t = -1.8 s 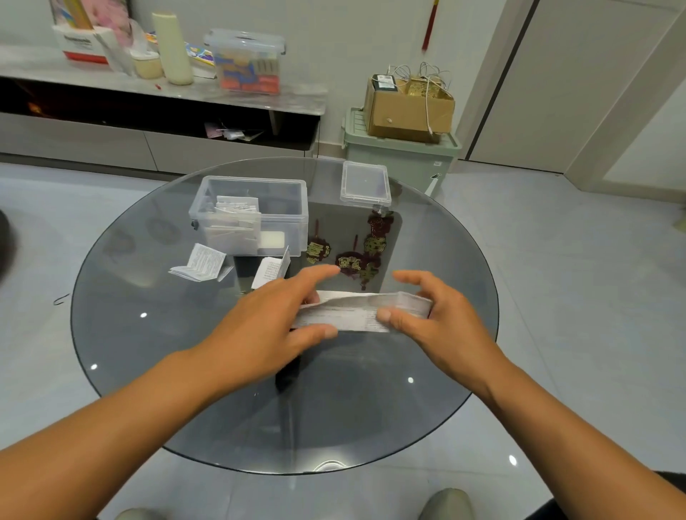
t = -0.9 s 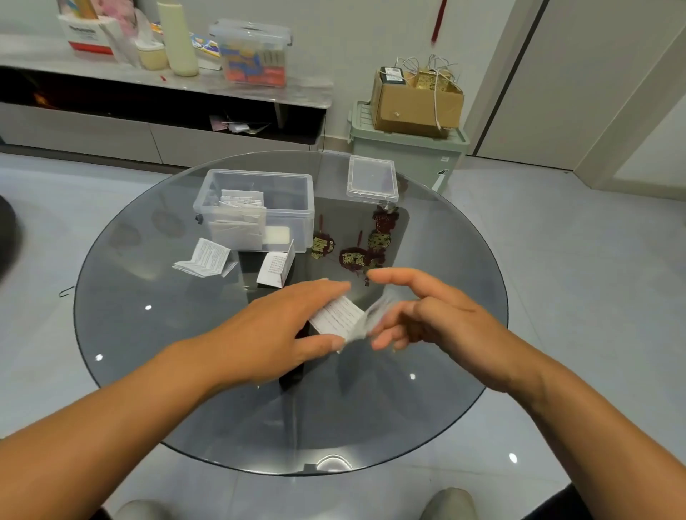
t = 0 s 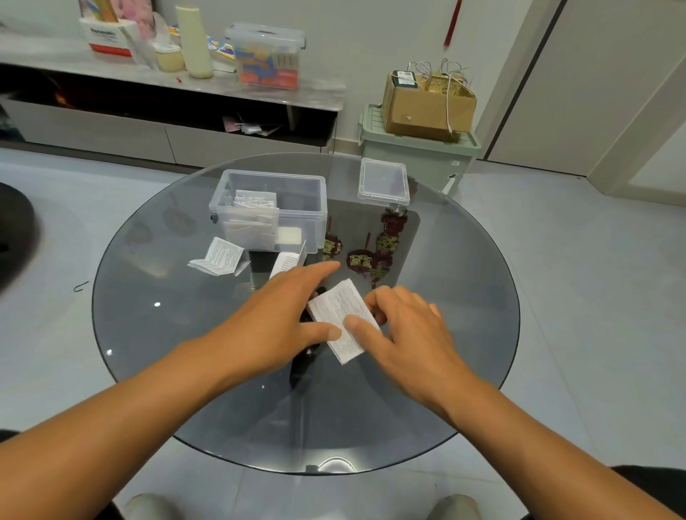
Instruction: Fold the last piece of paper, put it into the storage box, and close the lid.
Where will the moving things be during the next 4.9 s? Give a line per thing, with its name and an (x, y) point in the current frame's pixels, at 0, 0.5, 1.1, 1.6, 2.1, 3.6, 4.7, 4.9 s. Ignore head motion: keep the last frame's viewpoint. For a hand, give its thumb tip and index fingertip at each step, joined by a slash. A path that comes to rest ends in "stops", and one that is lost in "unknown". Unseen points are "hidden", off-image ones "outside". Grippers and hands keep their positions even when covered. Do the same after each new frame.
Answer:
white printed paper leaflet: (344, 318) (345, 326) (350, 329) (351, 329) (343, 309) (338, 298) (324, 297) (324, 298)
folded white paper leaflet: (287, 263) (287, 263) (287, 263) (287, 263) (287, 263) (326, 280) (324, 293) (324, 293)
folded white paper leaflet: (220, 258) (220, 258) (220, 258) (220, 258) (220, 258) (220, 258) (233, 252) (240, 253)
left hand: (344, 329)/(341, 257) (316, 311)/(340, 293) (324, 324)/(348, 295) (348, 353)/(344, 319) (335, 319)/(335, 300) (315, 289)/(313, 292) (255, 250)/(232, 243) (240, 254)/(234, 242)
right hand: (346, 313)/(362, 316) (344, 375)/(341, 327) (345, 326)/(341, 309) (342, 341)/(352, 323) (334, 317)/(352, 316) (324, 297)/(330, 296) (331, 301)/(348, 308) (332, 300)/(347, 309)

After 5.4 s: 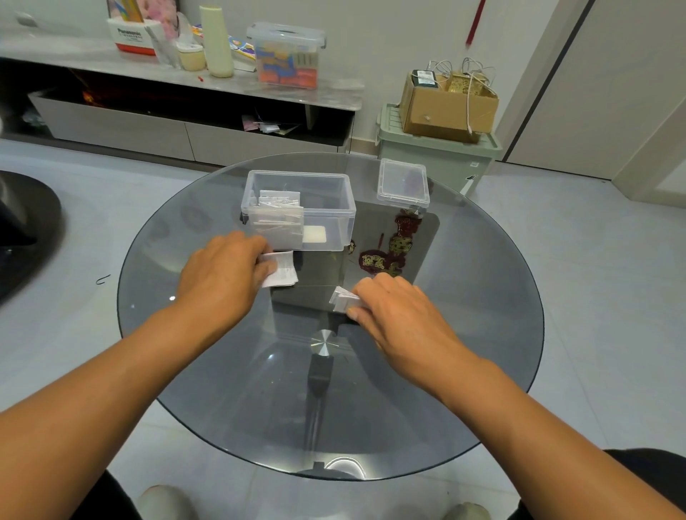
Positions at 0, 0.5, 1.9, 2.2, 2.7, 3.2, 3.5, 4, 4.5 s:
white printed paper leaflet: (344, 300) (335, 302) (402, 207) (347, 251) (353, 255) hidden hidden hidden hidden
folded white paper leaflet: (279, 269) (328, 290) hidden hidden hidden hidden hidden hidden hidden
clear plastic storage box: (299, 209) (299, 209) (340, 277) (331, 294) (340, 298) (340, 293) (340, 294) (347, 281) (345, 279)
left hand: (269, 257)/(259, 264) (320, 291)/(322, 316) (319, 299)/(325, 291) (329, 313)/(329, 302) (344, 329)/(323, 292) (339, 323)/(331, 296) (331, 328)/(326, 297) (332, 320)/(349, 271) (332, 314)/(343, 280)
right hand: (351, 304)/(363, 309) (336, 315)/(334, 287) (399, 209)/(395, 214) (348, 252)/(371, 267) (349, 247)/(366, 263) (376, 266)/(389, 271) (359, 258)/(354, 263) (385, 281)/(381, 264) (385, 271)/(393, 279)

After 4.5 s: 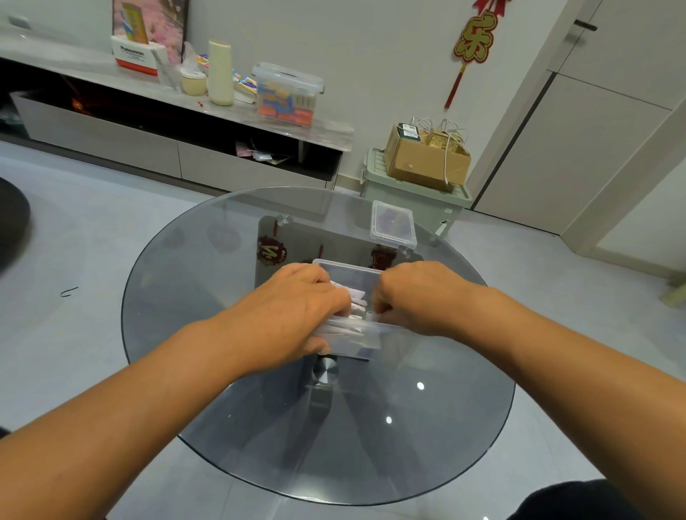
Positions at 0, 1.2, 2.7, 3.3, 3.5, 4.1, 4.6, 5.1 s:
clear plastic storage box: (361, 313) (361, 316) (364, 317) (362, 315) (359, 315) (361, 312) (351, 309) (350, 304)
left hand: (338, 344)/(350, 312) (337, 349)/(348, 320) (330, 351)/(345, 322) (331, 349)/(348, 320) (330, 347)/(350, 317) (329, 339)/(335, 294) (326, 341)/(340, 304) (335, 338)/(346, 249)
right hand: (384, 306)/(391, 314) (375, 287)/(379, 295) (393, 286)/(386, 294) (379, 277)/(376, 287) (369, 280)/(368, 287) (381, 287)/(386, 298) (356, 288)/(343, 300) (348, 284)/(330, 284)

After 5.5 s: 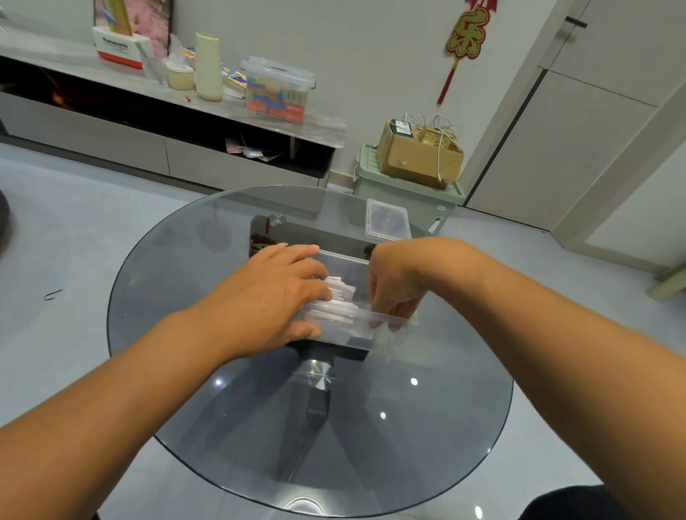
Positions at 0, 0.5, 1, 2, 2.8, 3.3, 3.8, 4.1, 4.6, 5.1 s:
clear plastic storage box: (355, 302) (351, 303) (350, 302) (348, 302) (350, 294) (372, 292) (372, 292) (372, 292) (372, 292) (366, 300)
clear plastic lid: (387, 221) (387, 221) (387, 221) (387, 221) (387, 221) (387, 221) (380, 211) (377, 219) (377, 260) (370, 271)
left hand: (328, 332)/(338, 289) (325, 327)/(338, 283) (330, 324)/(344, 282) (324, 349)/(343, 240) (336, 329)/(328, 230) (328, 198)/(335, 216) (325, 196)/(346, 217) (329, 209)/(346, 237) (319, 242)/(327, 262) (339, 256)/(339, 269)
right hand: (368, 325)/(380, 313) (369, 301)/(369, 300) (344, 284)/(348, 297) (347, 261)/(356, 271) (335, 243)/(344, 255) (413, 237)/(412, 243) (354, 220)/(397, 205) (364, 224)/(384, 195) (398, 300)/(356, 222) (380, 314)/(350, 257)

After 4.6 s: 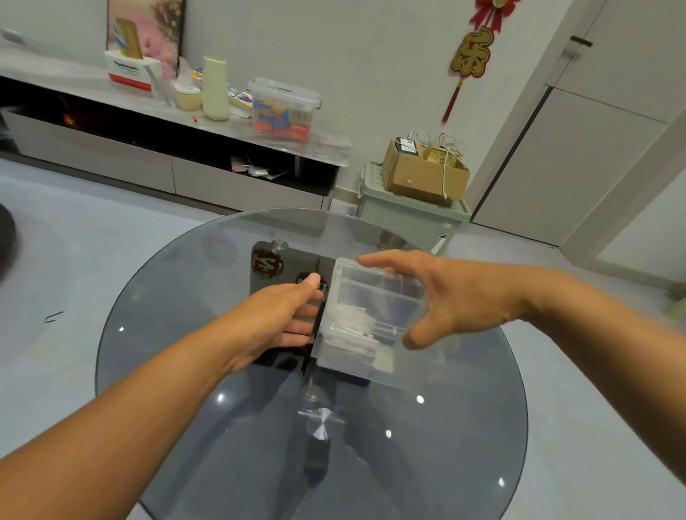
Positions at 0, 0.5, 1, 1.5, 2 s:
clear plastic storage box: (375, 339) (369, 339) (373, 331) (357, 314) (349, 265)
clear plastic lid: (381, 300) (373, 311) (377, 311) (363, 294) (353, 242)
left hand: (320, 277)/(329, 296) (340, 295)/(341, 305) (344, 305)/(339, 278) (342, 293)/(302, 256) (338, 244)/(307, 222)
right hand: (403, 344)/(358, 259) (383, 358)/(352, 294) (408, 301)/(424, 267) (408, 300)/(418, 273) (392, 243)/(395, 226)

